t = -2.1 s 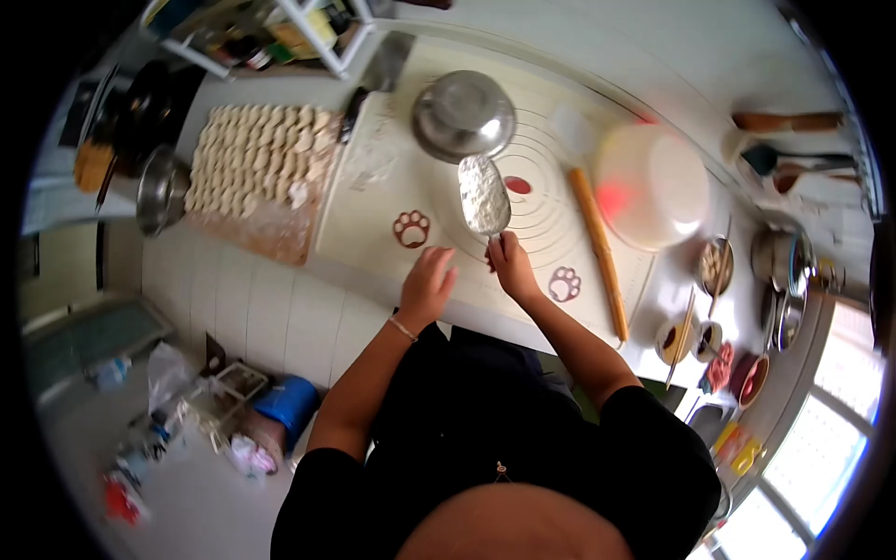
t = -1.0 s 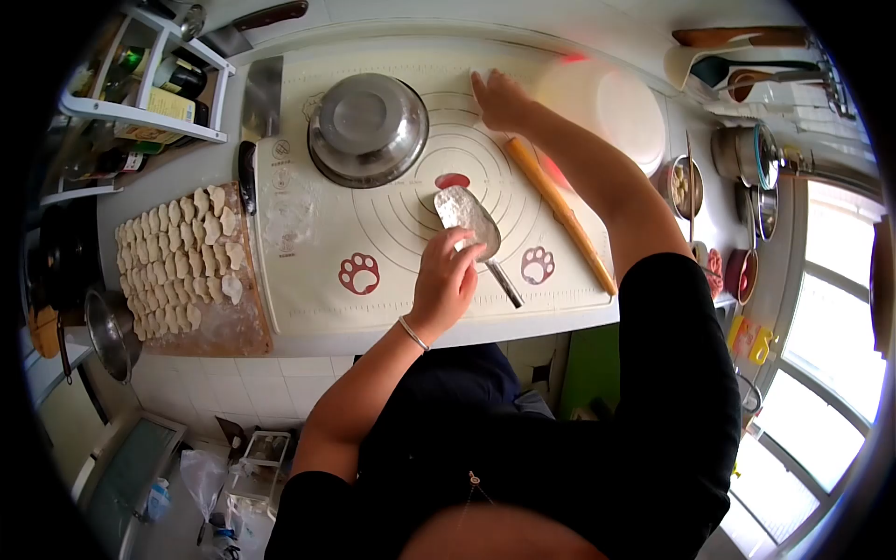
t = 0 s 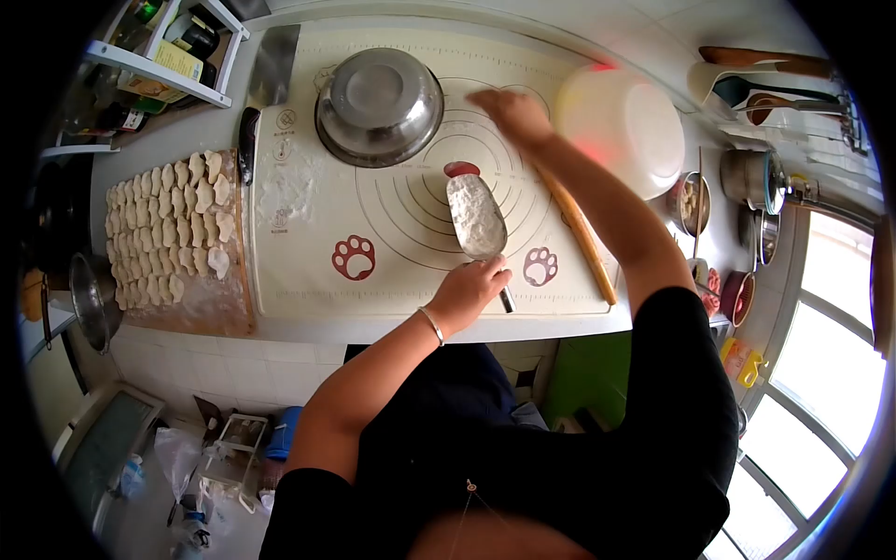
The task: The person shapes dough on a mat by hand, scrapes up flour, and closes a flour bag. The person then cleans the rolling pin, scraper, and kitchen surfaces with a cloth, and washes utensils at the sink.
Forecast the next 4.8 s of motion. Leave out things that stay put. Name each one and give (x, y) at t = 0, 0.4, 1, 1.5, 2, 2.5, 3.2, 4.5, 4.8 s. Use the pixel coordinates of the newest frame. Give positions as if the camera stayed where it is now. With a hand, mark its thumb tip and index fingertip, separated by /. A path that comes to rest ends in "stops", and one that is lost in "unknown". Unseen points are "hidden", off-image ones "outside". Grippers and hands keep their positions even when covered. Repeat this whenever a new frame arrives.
metal flour scoop: (479, 224) (419, 234) (395, 235) stops
white plastic dough scraper: (476, 102) (503, 82) (621, 235) (597, 201) (503, 160) (519, 144) (594, 240) (449, 112) (401, 86)
wooden rolling pin: (578, 228) (578, 228) (578, 228) (547, 251) (488, 246) (455, 246) (532, 190) (410, 97) (410, 97)
left hand: (489, 286)/(507, 272) (448, 294)/(462, 278) (580, 292)/(579, 293) (577, 287)/(560, 270) (538, 308)/(522, 292) (506, 307)/(490, 291) (564, 228)/(546, 219) (347, 123)/(335, 109) (279, 121)/(262, 104)
right hand: (491, 103)/(472, 93) (524, 97)/(511, 83) (611, 239)/(613, 230) (585, 205)/(585, 195) (518, 161)/(514, 153) (526, 162)/(508, 142) (589, 248)/(588, 230) (484, 97)/(476, 89) (447, 66)/(445, 58)

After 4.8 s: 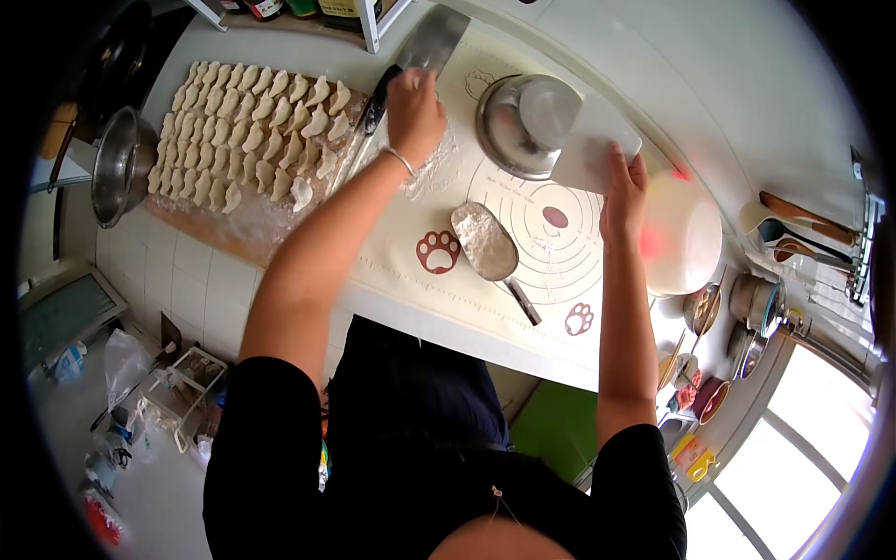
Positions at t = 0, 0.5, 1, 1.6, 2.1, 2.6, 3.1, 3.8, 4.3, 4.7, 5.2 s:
white plastic dough scraper: (595, 146) (563, 93) (478, 18) (414, 112) (394, 124) (367, 160) (378, 173) (392, 190) (408, 188) (407, 180) (518, 166)
black-handled cleaver: (426, 49) (435, 47) (366, 109) (297, 139) (269, 148) (270, 156) (267, 172) (299, 160) (309, 151) (341, 138) (427, 89)
left hand: (437, 97)/(430, 72) (412, 89)/(406, 79) (374, 187)/(357, 176) (319, 221)/(306, 206) (298, 228)/(283, 215) (299, 234)/(285, 223) (297, 247)/(283, 236) (324, 241)/(308, 227) (332, 236)/(317, 222) (352, 226)/(337, 208) (413, 132)/(403, 125)
right hand: (618, 145)/(612, 134) (591, 85)/(582, 79) (488, 31)/(486, 20) (443, 122)/(416, 111) (422, 134)/(400, 125) (404, 157)/(374, 158) (397, 173)/(374, 181) (410, 184)/(389, 194) (440, 178)/(412, 175) (444, 190)/(423, 177) (533, 181)/(536, 162)

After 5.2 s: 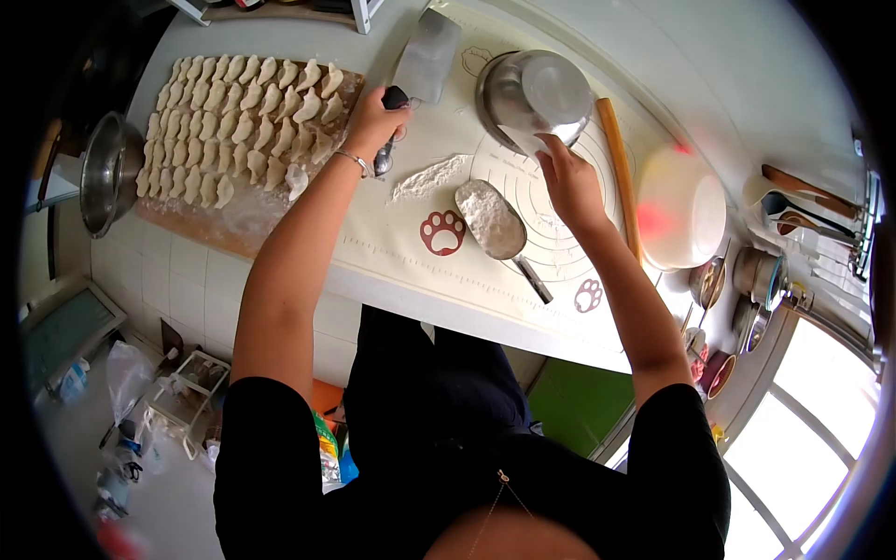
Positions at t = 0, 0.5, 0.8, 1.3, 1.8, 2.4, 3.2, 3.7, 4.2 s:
metal flour scoop: (494, 225) (494, 225) (491, 221) (383, 254) (367, 247) (402, 234) (429, 211) stops
white plastic dough scraper: (524, 140) (602, 204) (551, 214) (433, 149) (414, 192) (492, 214) (528, 234) (574, 274) (546, 227)
left hand: (411, 111)/(400, 104) (471, 247)/(466, 245) (534, 263)/(533, 265) (430, 305)/(425, 307) (412, 295)/(409, 298) (436, 293)/(432, 295) (438, 277)/(435, 274) (423, 276)/(419, 275) (417, 268)/(416, 266)
right hand: (540, 155)/(542, 135) (607, 218)/(611, 204) (569, 238)/(566, 220) (459, 159)/(435, 149) (437, 201)/(416, 210) (511, 209)/(487, 211) (553, 249)/(547, 231) (583, 276)/(594, 273) (561, 227)/(573, 214)

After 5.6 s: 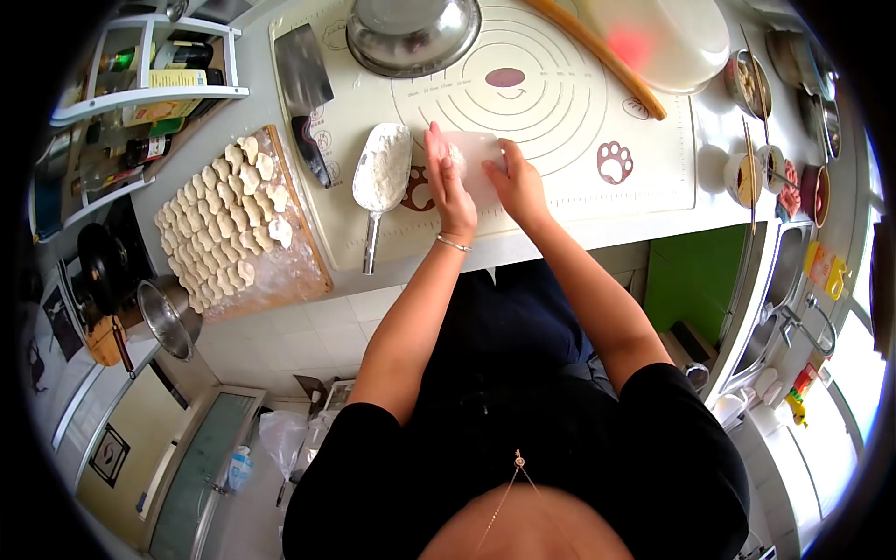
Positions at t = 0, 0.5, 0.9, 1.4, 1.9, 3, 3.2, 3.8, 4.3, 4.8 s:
metal flour scoop: (382, 174) (382, 174) (382, 174) (382, 174) (382, 174) (382, 174) (382, 174) (379, 165) (395, 150) (401, 251)
white plastic dough scraper: (473, 162) (459, 134) (400, 159) (475, 98) (506, 156) (404, 158) (411, 150) (469, 148) (489, 150) (489, 150)
left hand: (451, 159)/(431, 128) (313, 200)/(311, 155) unknown
right hand: (484, 164)/(498, 145) (467, 135)/(480, 118) (396, 164)/(401, 135) (487, 92)/(487, 73) (516, 152)/(516, 134) (407, 151)/(410, 130) (424, 142)/(424, 123) (467, 162)/(459, 133) (447, 211)/(446, 185) (470, 255)/(458, 247)

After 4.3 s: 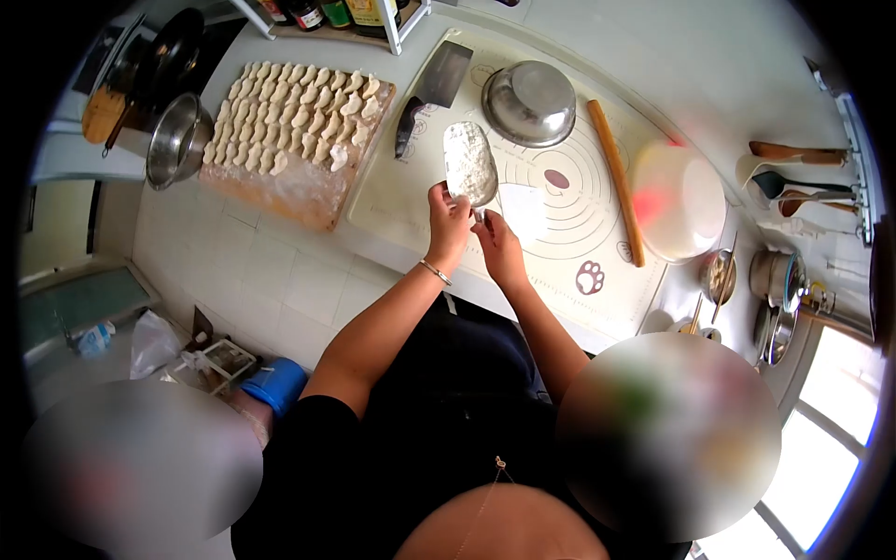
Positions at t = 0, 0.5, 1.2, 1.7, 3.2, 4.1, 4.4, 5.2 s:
metal flour scoop: (470, 168) (425, 232) (284, 469) (258, 477) (280, 504) (251, 526) (242, 527) (229, 513)
white flour bag: hidden (313, 453) (313, 453) (313, 453) (303, 477) (282, 505) (266, 526) (279, 506)
left hand: (463, 196)/(452, 182) (369, 244)/(388, 227) (300, 491)/(297, 483) (315, 479)/(313, 479) (292, 480)/(295, 475) (273, 498)/(272, 493) (274, 523)/(282, 544) (298, 517)/(304, 518)
right hand: (476, 227)/(484, 213) (474, 263)/(467, 255) (303, 465)/(304, 460) (255, 468)/(256, 465) (267, 490)/(272, 488) (226, 512)/(231, 506) (224, 510)/(231, 506) (210, 494)/(217, 493)

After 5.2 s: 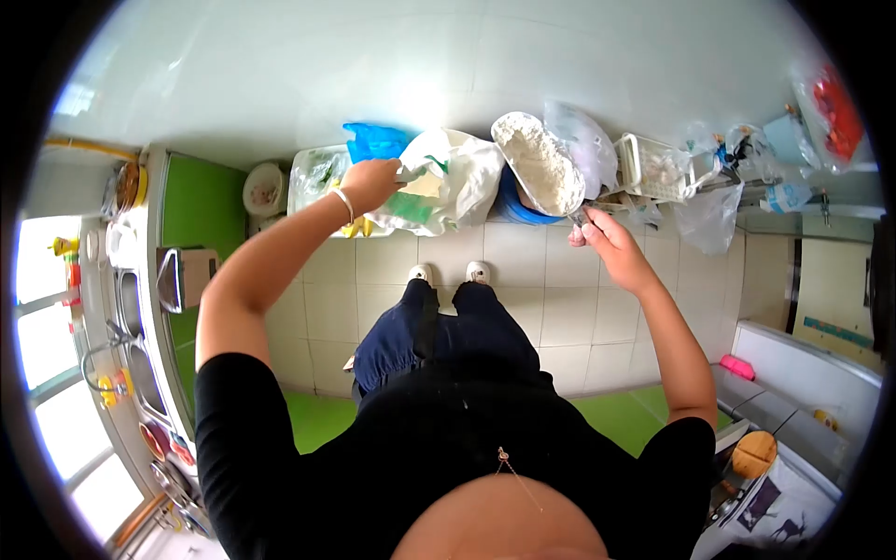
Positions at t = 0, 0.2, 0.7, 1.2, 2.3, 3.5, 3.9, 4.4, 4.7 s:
metal flour scoop: (542, 168) (491, 172) (502, 128) (497, 151) hidden hidden hidden hidden hidden
white flour bag: (444, 182) (420, 188) (425, 188) (406, 173) (445, 182) (442, 177) (438, 169) (436, 165) (434, 161)
left hand: (401, 183)/(392, 179) (387, 194)/(377, 200) (395, 174)/(425, 154) (387, 126)/(376, 129) (360, 232)/(350, 191) (448, 224)/(448, 203) (447, 214)/(439, 207) (443, 194)/(437, 208) (437, 193)/(414, 180)
right hand: (585, 227)/(571, 214) (550, 218)/(537, 210) (558, 182)/(542, 176) (557, 202)/(542, 195) (551, 177)/(540, 138) (463, 232)/(455, 212) (471, 226)/(474, 202) (449, 222)/(433, 179) (449, 219)/(439, 181)

